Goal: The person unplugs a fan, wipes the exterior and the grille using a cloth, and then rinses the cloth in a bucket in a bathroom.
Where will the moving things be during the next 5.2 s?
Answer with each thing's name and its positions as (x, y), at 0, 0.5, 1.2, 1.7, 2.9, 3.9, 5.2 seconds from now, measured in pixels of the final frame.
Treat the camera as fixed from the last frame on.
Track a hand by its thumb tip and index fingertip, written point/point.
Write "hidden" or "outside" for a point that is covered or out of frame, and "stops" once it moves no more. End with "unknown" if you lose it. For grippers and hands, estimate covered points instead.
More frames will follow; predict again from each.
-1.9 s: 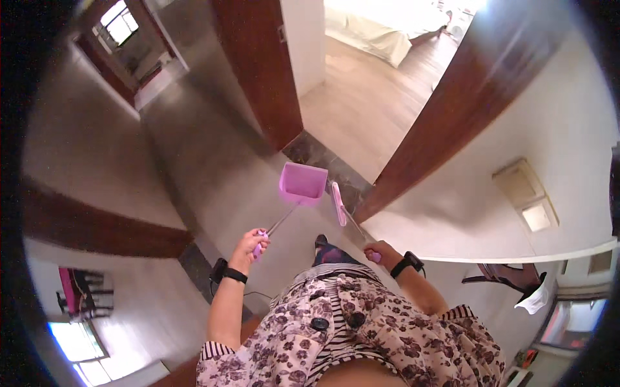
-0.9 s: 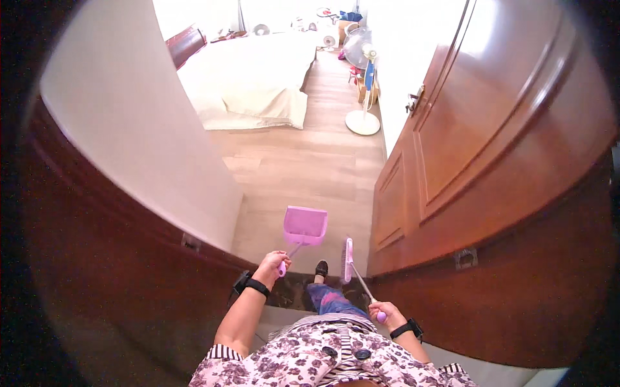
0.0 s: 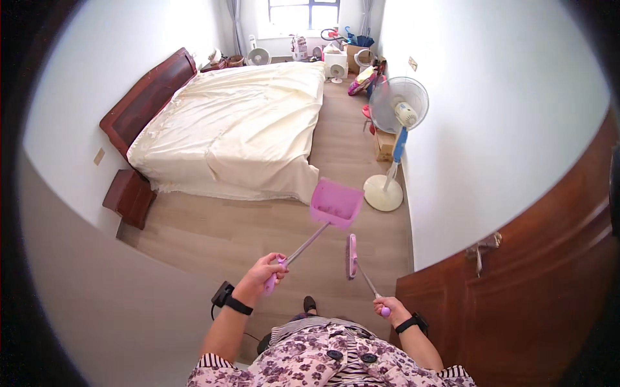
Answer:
purple long-handled dustpan: (335, 203) (338, 166) (347, 152) (346, 154) (287, 144) (245, 213) (267, 236)
purple broom: (352, 256) (340, 236) (343, 215) (339, 229) (347, 222) (287, 196) (327, 191)
left hand: (284, 266)/(284, 256) (273, 214)/(275, 205) (288, 199)/(292, 191) (277, 200)/(281, 193) (242, 200)/(243, 192) (215, 247)/(215, 244) (230, 272)/(230, 272)
right hand: (374, 299)/(378, 298) (360, 281)/(363, 281) (345, 249)/(349, 250) (348, 257)/(352, 257) (386, 262)/(389, 261) (349, 221)/(354, 218) (343, 246)/(347, 247)

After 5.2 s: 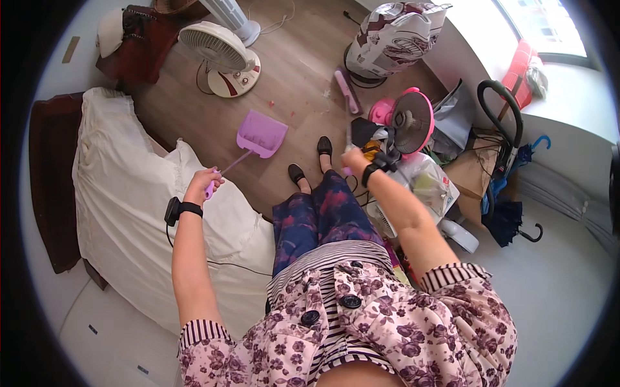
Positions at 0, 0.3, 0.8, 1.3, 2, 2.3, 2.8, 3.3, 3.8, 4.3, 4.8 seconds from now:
purple long-handled dustpan: (262, 134) (249, 148) (243, 152) (237, 163) (239, 171) (234, 176) (234, 184) (245, 173) (257, 160) (276, 146) (287, 123)
purple broom: (347, 92) (291, 114) (299, 56) (253, 137) (194, 142) (221, 146) (265, 126) (267, 150) (289, 134) (389, 89) (393, 66)
left hand: (216, 180)/(214, 172) (214, 187)/(213, 178) (214, 195)/(213, 186) (217, 192)/(216, 185) (237, 229)/(237, 222) (229, 226)/(229, 221) (221, 236)/(218, 226) (227, 214)/(225, 203) (227, 211)/(224, 198) (230, 197)/(229, 185) (235, 179)/(233, 167)
right hand: (336, 161)/(339, 161) (318, 186)/(322, 184) (327, 122)/(331, 122) (316, 196)/(319, 192) (272, 151)/(274, 148) (292, 169)/(295, 167) (341, 186)/(346, 181) (307, 215)/(310, 218) (335, 199)/(340, 201) (372, 131)/(377, 136) (367, 107)/(370, 110)

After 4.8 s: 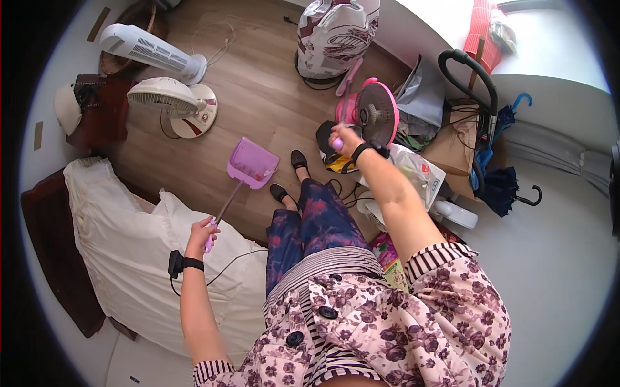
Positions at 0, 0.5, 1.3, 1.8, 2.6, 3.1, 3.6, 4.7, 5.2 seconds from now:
purple long-handled dustpan: (253, 164) (246, 184) (229, 192) (239, 181) (229, 164) (237, 146) (234, 164) (335, 199) (335, 199)
purple broom: (349, 77) (292, 132) (238, 174) (247, 88) (232, 120) (203, 93) (204, 131) (258, 138) (262, 128)
white tower fan: (153, 52) (153, 52) (153, 52) (153, 52) (153, 52) (153, 52) (153, 52) (191, 212) (178, 230)
left hand: (215, 230)/(212, 217) (214, 240)/(212, 228) (209, 228)/(209, 221) (218, 243)/(214, 232) (203, 191)/(206, 192) (228, 152)/(230, 152) (248, 172)/(250, 173) (162, 236)/(161, 215) (158, 257)/(144, 242)
right hand: (330, 127)/(334, 131) (322, 202)/(328, 204) (301, 220)/(306, 218) (283, 166)/(284, 163) (338, 206)/(342, 204) (333, 188)/(338, 190) (327, 206)/(332, 209) (352, 207)/(357, 210) (359, 193)/(363, 194)

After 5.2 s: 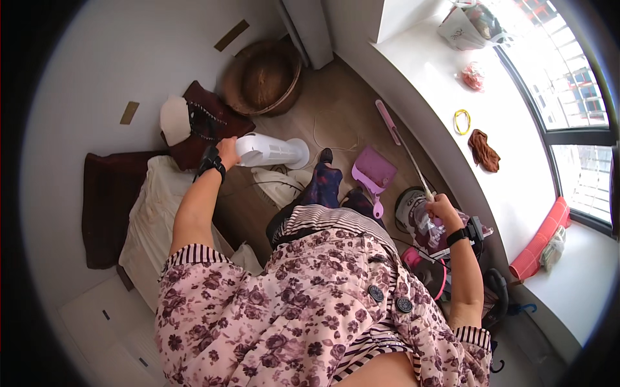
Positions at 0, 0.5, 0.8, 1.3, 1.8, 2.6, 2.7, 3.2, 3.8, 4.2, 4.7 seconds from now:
purple broom: (387, 122) (384, 126) (404, 133) (399, 141) (382, 147) (382, 121) (383, 123) (414, 166) (441, 199) (440, 224) (402, 229)
white tower fan: (270, 151) (263, 181) (287, 194) (283, 200) stops
grey tied-back curtain: (308, 32) (308, 32) (308, 32) (308, 32) (308, 32) (242, 35) (245, 31) (228, 63) (203, 97) (211, 99) (205, 100)
left hand: (238, 157)/(237, 138) (240, 199)/(229, 189) (262, 217)/(251, 208) (262, 178)/(256, 169) (279, 87)/(280, 79) (246, 23)/(247, 13) (241, 25)/(239, 17) (217, 52)/(214, 51) (176, 85)/(172, 85) (185, 88)/(179, 85) (185, 91)/(178, 88)
right hand: (427, 204)/(429, 206) (433, 204)/(435, 206) (442, 203)/(443, 205) (435, 201)/(438, 205) (426, 209)/(429, 211) (424, 207)/(427, 211) (425, 209)/(427, 213) (452, 256)/(454, 259) (461, 280)/(464, 282) (457, 293)/(458, 296) (430, 303)/(432, 304)

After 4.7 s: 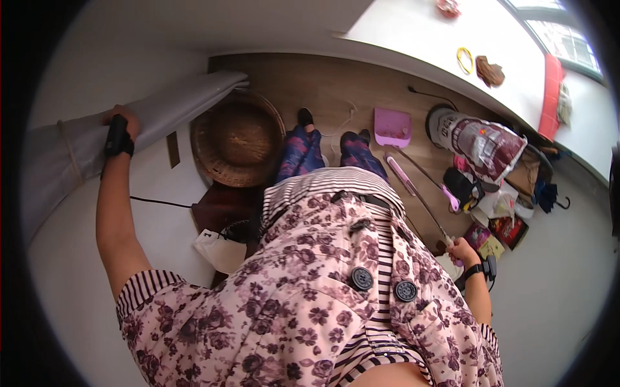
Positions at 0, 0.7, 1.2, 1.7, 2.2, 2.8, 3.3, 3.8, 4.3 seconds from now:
purple broom: (400, 174) (290, 70) (239, 35) (234, 45) (253, 52) (248, 27) (290, 57) (350, 72) (368, 90)
grey tied-back curtain: (140, 121) (140, 132) (135, 153) (122, 138) (127, 157) (123, 122) (118, 125) (166, 73) (157, 119)
left hand: (127, 117)/(120, 118) (128, 131)/(122, 132) (118, 183)/(103, 184) (120, 135)/(107, 139) (125, 174)/(115, 179) (125, 148)/(108, 152) (126, 128)/(118, 132) (156, 83)/(144, 85) (194, 102)/(186, 99)
right hand: (447, 249)/(450, 249) (373, 124)/(379, 131) (288, 72)/(292, 75) (292, 67)/(299, 66) (303, 94)/(300, 90) (244, 61)/(245, 58) (323, 101)/(327, 103) (387, 120)/(389, 124) (380, 117)/(382, 123)

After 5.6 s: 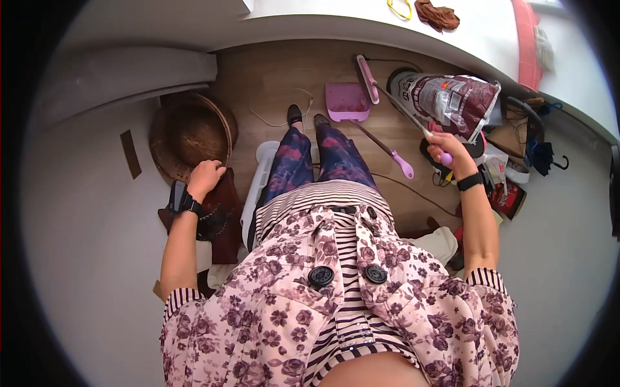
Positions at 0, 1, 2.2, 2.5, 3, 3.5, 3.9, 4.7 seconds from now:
purple broom: (367, 79) (359, 133) (348, 139) (315, 158) (221, 186) (221, 186) (221, 186) hidden
white tower fan: (258, 189) (215, 168) (130, 191) stops
cream table fan: (392, 188) (392, 188) (392, 188) (242, 180) (238, 182) (236, 190) (230, 203) (252, 219)
left hand: (225, 167)/(220, 162) (210, 164)/(208, 157) (202, 187)/(205, 189) (233, 193)/(231, 197) (232, 200)/(219, 206) (235, 213)/(220, 213) (231, 228)/(218, 231) (242, 253)/(230, 251)
right hand: (429, 134)/(431, 137) (437, 168)/(437, 169) (479, 152)/(494, 151) (495, 178)/(509, 168) (434, 136)/(435, 118) (398, 129)/(393, 113) (302, 151)/(291, 139) (286, 94)/(286, 91)

